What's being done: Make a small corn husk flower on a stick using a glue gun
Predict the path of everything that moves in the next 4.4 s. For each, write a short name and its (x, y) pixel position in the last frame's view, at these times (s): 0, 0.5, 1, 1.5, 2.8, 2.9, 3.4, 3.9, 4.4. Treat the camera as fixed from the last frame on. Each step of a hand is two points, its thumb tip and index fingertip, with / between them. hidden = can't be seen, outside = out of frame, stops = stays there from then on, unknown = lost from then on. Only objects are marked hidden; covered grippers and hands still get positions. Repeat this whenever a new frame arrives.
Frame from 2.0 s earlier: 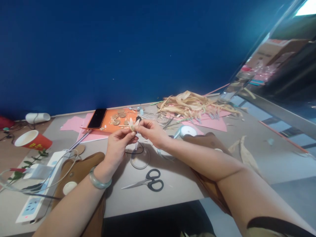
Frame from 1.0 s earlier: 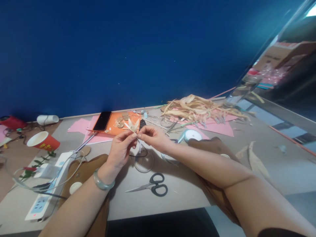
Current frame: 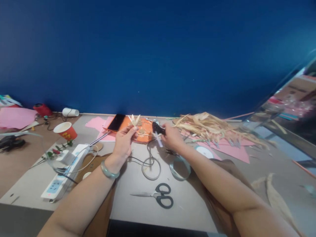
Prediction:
corn husk flower on a stick: (135, 122) (136, 124) (140, 125) (140, 125) (140, 125) (140, 125) (155, 136) stops
black hot glue gun: (159, 129) (161, 133) (158, 134) (158, 135) (160, 133) (162, 133) (173, 125) stops
left hand: (139, 127)/(136, 128) (140, 128)/(139, 128) (143, 130)/(142, 130) (143, 130)/(141, 130) (143, 131)/(143, 132) (143, 131)/(143, 132) (156, 143)/(154, 144) stops
right hand: (162, 133)/(162, 128) (157, 140)/(159, 148) (155, 140)/(156, 146) (156, 141)/(158, 148) (157, 140)/(162, 148) (157, 139)/(162, 148) (158, 137)/(162, 133) stops

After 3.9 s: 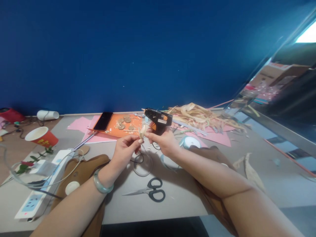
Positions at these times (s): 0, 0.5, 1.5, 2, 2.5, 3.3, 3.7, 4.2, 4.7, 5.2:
corn husk flower on a stick: (142, 132) (142, 132) (130, 126) (127, 124) (127, 123) (127, 123) (127, 123) (134, 127) (141, 132) (143, 133)
black hot glue gun: (159, 119) (158, 119) (151, 127) (145, 132) (146, 132) (146, 131) (146, 131) (161, 120) (157, 122) (158, 121)
left hand: (144, 140)/(143, 141) (144, 138)/(142, 141) (132, 131)/(131, 136) (129, 128)/(128, 132) (129, 128)/(128, 131) (129, 128)/(128, 130) (129, 128)/(128, 130) (136, 133)/(134, 136) (143, 137)/(141, 139) (145, 138)/(143, 140)
right hand: (145, 132)/(150, 127) (144, 133)/(150, 127) (145, 133)/(146, 139) (142, 138)/(142, 140) (142, 139)/(141, 137) (142, 139)/(141, 138) (142, 139)/(141, 137) (146, 131)/(150, 130) (143, 135)/(148, 131) (143, 133)/(149, 132)

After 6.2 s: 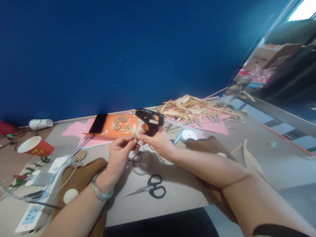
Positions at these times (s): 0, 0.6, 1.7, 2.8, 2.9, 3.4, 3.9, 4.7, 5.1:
corn husk flower on a stick: (136, 132) (136, 133) (135, 133) (131, 130) stops
left hand: (139, 138)/(136, 140) (139, 138)/(136, 139) (139, 138)/(136, 142) (136, 137)/(133, 137) (134, 136)/(131, 136) (135, 136)/(133, 138) (131, 134)/(131, 141) stops

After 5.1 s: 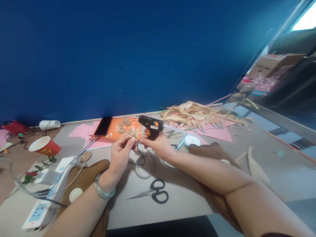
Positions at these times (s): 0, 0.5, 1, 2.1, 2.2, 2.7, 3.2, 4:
corn husk flower on a stick: (135, 134) (134, 134) (133, 135) (137, 132) (137, 131) (134, 133) (120, 126) (120, 127)
black hot glue gun: (151, 125) (151, 125) (151, 124) (153, 122) (154, 122) (148, 125) (148, 119) (143, 133)
left hand: (136, 138)/(137, 143) (137, 138)/(136, 143) (138, 140)/(137, 142) (144, 144)/(143, 137) (143, 144)/(141, 136) (138, 141)/(135, 142) (127, 133)/(124, 134) (127, 132)/(125, 132)
right hand: (139, 139)/(143, 135) (138, 140)/(142, 138) (139, 140)/(142, 136) (141, 138)/(145, 138) (141, 137)/(146, 138) (139, 141)/(142, 138) (146, 128)/(147, 129) (149, 139)/(147, 134)

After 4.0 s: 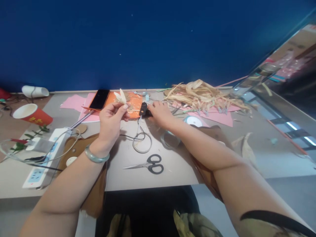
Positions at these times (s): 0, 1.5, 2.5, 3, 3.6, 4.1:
corn husk flower on a stick: (121, 98) (130, 103) stops
left hand: (129, 105)/(127, 105) (135, 110)/(132, 111) (138, 113)/(136, 114) (137, 112)/(135, 114) stops
right hand: (150, 117)/(148, 111) (146, 108)/(149, 109) (140, 115)/(144, 115) (142, 110)/(145, 117) (141, 112)/(145, 123) (144, 114)/(144, 112)

